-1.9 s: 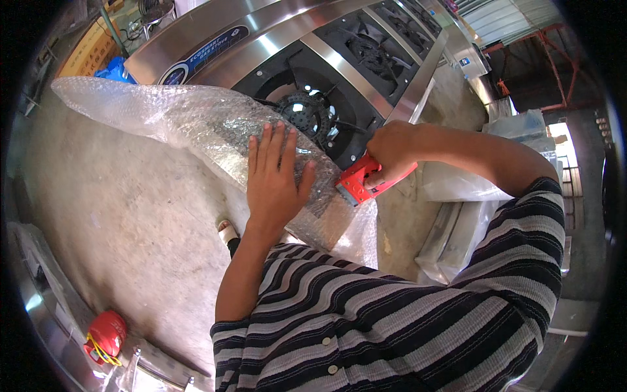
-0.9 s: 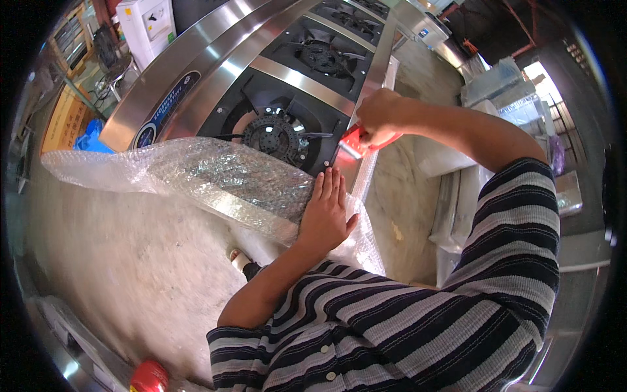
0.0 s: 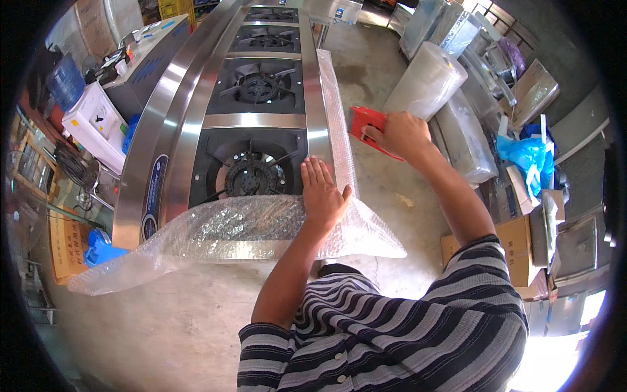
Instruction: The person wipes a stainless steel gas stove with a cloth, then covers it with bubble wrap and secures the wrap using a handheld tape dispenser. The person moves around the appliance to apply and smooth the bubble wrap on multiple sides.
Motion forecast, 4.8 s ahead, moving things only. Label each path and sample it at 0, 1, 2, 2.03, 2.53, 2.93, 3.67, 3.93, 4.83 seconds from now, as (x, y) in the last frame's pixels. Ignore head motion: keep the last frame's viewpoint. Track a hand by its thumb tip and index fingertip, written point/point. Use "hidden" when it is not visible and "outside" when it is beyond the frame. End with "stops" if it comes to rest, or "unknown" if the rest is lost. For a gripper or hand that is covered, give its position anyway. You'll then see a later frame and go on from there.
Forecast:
red handheld tape dispenser: (372, 128) (284, 117) (291, 117) stops
clear bubble wrap sheet: (265, 225) (323, 225) (336, 231) (335, 231) (344, 222) (346, 224) (337, 227) (333, 228) (330, 235)
left hand: (347, 185)/(319, 161) (337, 191)/(312, 165) (345, 244)/(335, 221) (344, 241)/(334, 219) (348, 227)/(343, 206) (337, 224)/(334, 205) (320, 223)/(314, 215) (314, 222)/(306, 214) (315, 235)/(304, 229)
right hand: (367, 130)/(390, 134) (314, 125)/(319, 105) (351, 257)/(347, 250) (350, 257)/(346, 251) (358, 229)/(355, 221) (381, 252)/(371, 245) (352, 262)/(349, 233) (358, 256)/(353, 243) (345, 274)/(346, 255)

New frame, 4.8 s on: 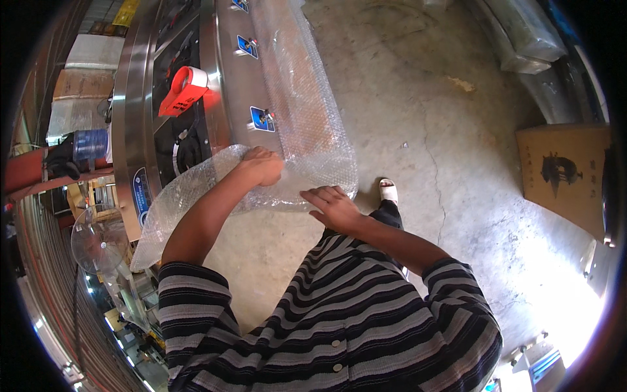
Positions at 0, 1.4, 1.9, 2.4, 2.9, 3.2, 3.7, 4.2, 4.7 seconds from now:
clear bubble wrap sheet: (291, 171) (294, 153) (277, 162) (281, 157) (292, 156) (280, 160) (265, 165) (266, 166) (269, 156)
left hand: (277, 175)/(269, 169) (263, 188)/(258, 166) (255, 183)/(259, 162) (256, 180)/(260, 161) (277, 166)/(261, 147) (268, 152)/(260, 143) (263, 152)/(257, 146) (258, 162)/(264, 147) (253, 210)/(272, 188)
right hand: (313, 214)/(303, 194) (341, 172)/(347, 157) (312, 195)/(319, 187) (327, 166)/(341, 170) (336, 170)/(343, 164) (309, 186)/(314, 182) (279, 206)/(283, 202) (268, 212)/(273, 205) (276, 208)/(283, 194)

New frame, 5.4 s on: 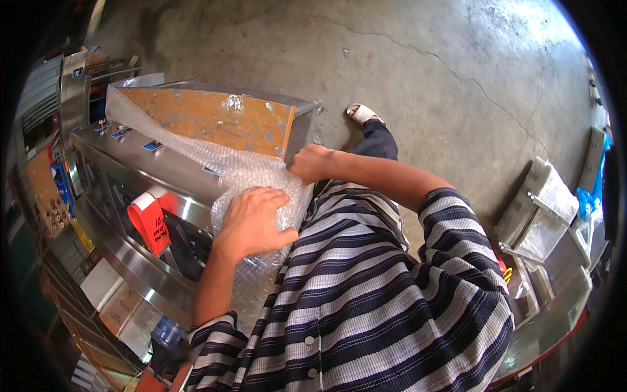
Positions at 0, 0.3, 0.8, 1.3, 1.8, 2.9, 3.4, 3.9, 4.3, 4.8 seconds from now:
red handheld tape dispenser: (149, 222) (149, 222) (149, 222) (149, 222) (149, 222) (149, 222) (152, 223) (223, 78) (312, 146) (311, 153)
clear bubble wrap sheet: (257, 176) (256, 176) (248, 177) (260, 224) (263, 233) (247, 207) (267, 222) (261, 217) (266, 216) (283, 233)
left hand: (289, 228)/(284, 197) (287, 227)/(283, 197) (294, 228)/(284, 191) (295, 204)/(287, 176) (293, 195)/(286, 187) (310, 209)/(304, 200) (318, 173)/(314, 174) (318, 212)/(311, 203) (313, 232)/(304, 217) (318, 227)/(315, 217)
right hand: (303, 181)/(301, 171) (308, 177)/(309, 173) (315, 182)/(317, 179) (318, 185)/(320, 178) (314, 184)/(320, 177) (280, 138)/(278, 130) (163, 219)/(144, 214) (208, 57)/(227, 72) (310, 122)/(311, 140) (301, 130)/(304, 152)

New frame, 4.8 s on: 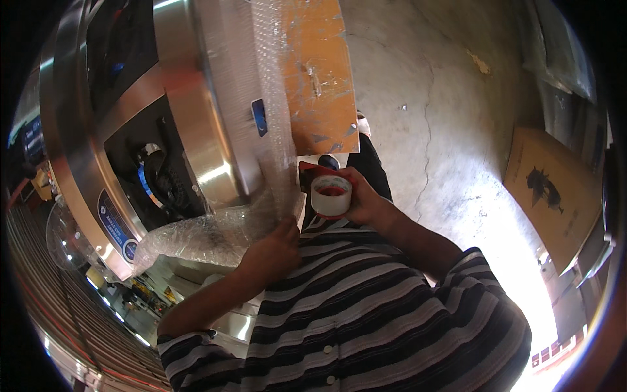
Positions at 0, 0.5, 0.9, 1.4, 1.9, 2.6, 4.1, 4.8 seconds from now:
red handheld tape dispenser: (326, 189) (325, 189) (338, 196) (341, 198) (343, 202) (341, 232) (237, 311) (192, 279)
clear bubble wrap sheet: (250, 220) (248, 221) (248, 223) (243, 223) (249, 225) (265, 197) (196, 244) (169, 271)
left hand: (285, 252)/(286, 239) (298, 253)/(296, 241) (310, 252)/(322, 234) (312, 261)/(315, 248) (309, 253)/(320, 234) (282, 235)/(289, 225) (226, 244)/(229, 227) (153, 257)/(172, 247)
right hand: (342, 169)/(320, 175) (328, 164)/(312, 180) (339, 167)/(328, 183) (340, 178)/(336, 185) (348, 184)/(342, 194) (354, 213)/(342, 213) (244, 323)/(248, 306) (191, 271)/(205, 269)

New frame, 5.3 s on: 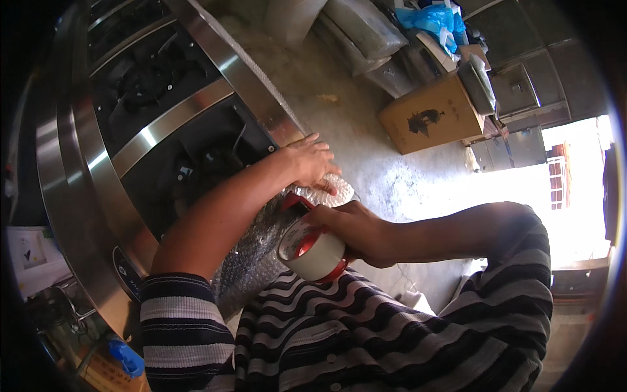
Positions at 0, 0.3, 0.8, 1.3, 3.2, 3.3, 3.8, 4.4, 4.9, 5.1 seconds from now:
red handheld tape dispenser: (312, 243) (318, 277) (322, 217) (298, 253) (363, 59) (359, 56) (320, 18) outside outside outside
clear bubble wrap sheet: (274, 223) (288, 216) (250, 244) (239, 235) (261, 52) (175, 146) stops
left hand: (336, 197)/(338, 170) (337, 196)/(338, 171) (317, 183)/(327, 168) (321, 182)/(332, 164) (308, 98)/(281, 96) (317, 89)/(289, 83) (279, 35)/(265, 42) (207, 25)/(207, 45) (188, 28)/(196, 44) (185, 22)/(195, 35)
right hand: (307, 216)/(310, 232) (320, 252)/(316, 264) (310, 191)/(308, 206) (290, 236)/(283, 245) (372, 53)/(359, 52) (368, 48)/(356, 47) (322, 11)/(316, 13) outside outside outside

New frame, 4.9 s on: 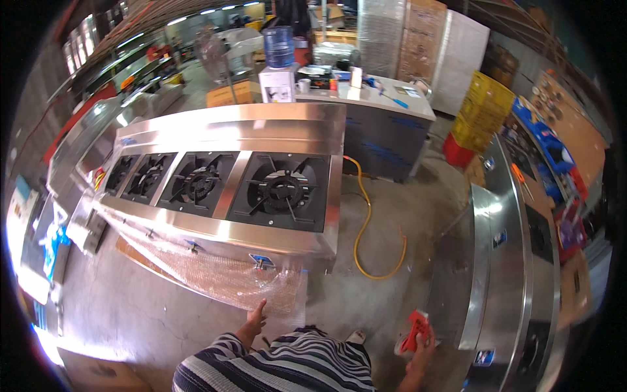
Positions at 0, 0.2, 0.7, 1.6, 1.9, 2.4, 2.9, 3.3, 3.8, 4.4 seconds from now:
red handheld tape dispenser: (414, 333) (431, 264) (321, 173) (244, 152) stops
clear bubble wrap sheet: (230, 277) (230, 277) (254, 292) (343, 264) (356, 267) (370, 249) (372, 264) (380, 258) (367, 266) (384, 242)
left hand: (264, 301)/(258, 306) (276, 304)/(267, 311) (297, 314)/(293, 324) (367, 285)/(361, 291) (363, 304)/(365, 303) (396, 298)/(392, 300) (394, 320)/(395, 318) (390, 330)/(391, 329) (399, 336)/(399, 335) (398, 344)/(409, 349)
right hand: (420, 334)/(430, 327) (435, 267)/(441, 251) (336, 178)/(324, 154) (302, 153)/(288, 139) (365, 204)/(362, 208) (385, 268)/(388, 277) (387, 247)/(377, 259) (407, 231)/(413, 232) (399, 231)/(388, 243) (397, 198)/(393, 206)

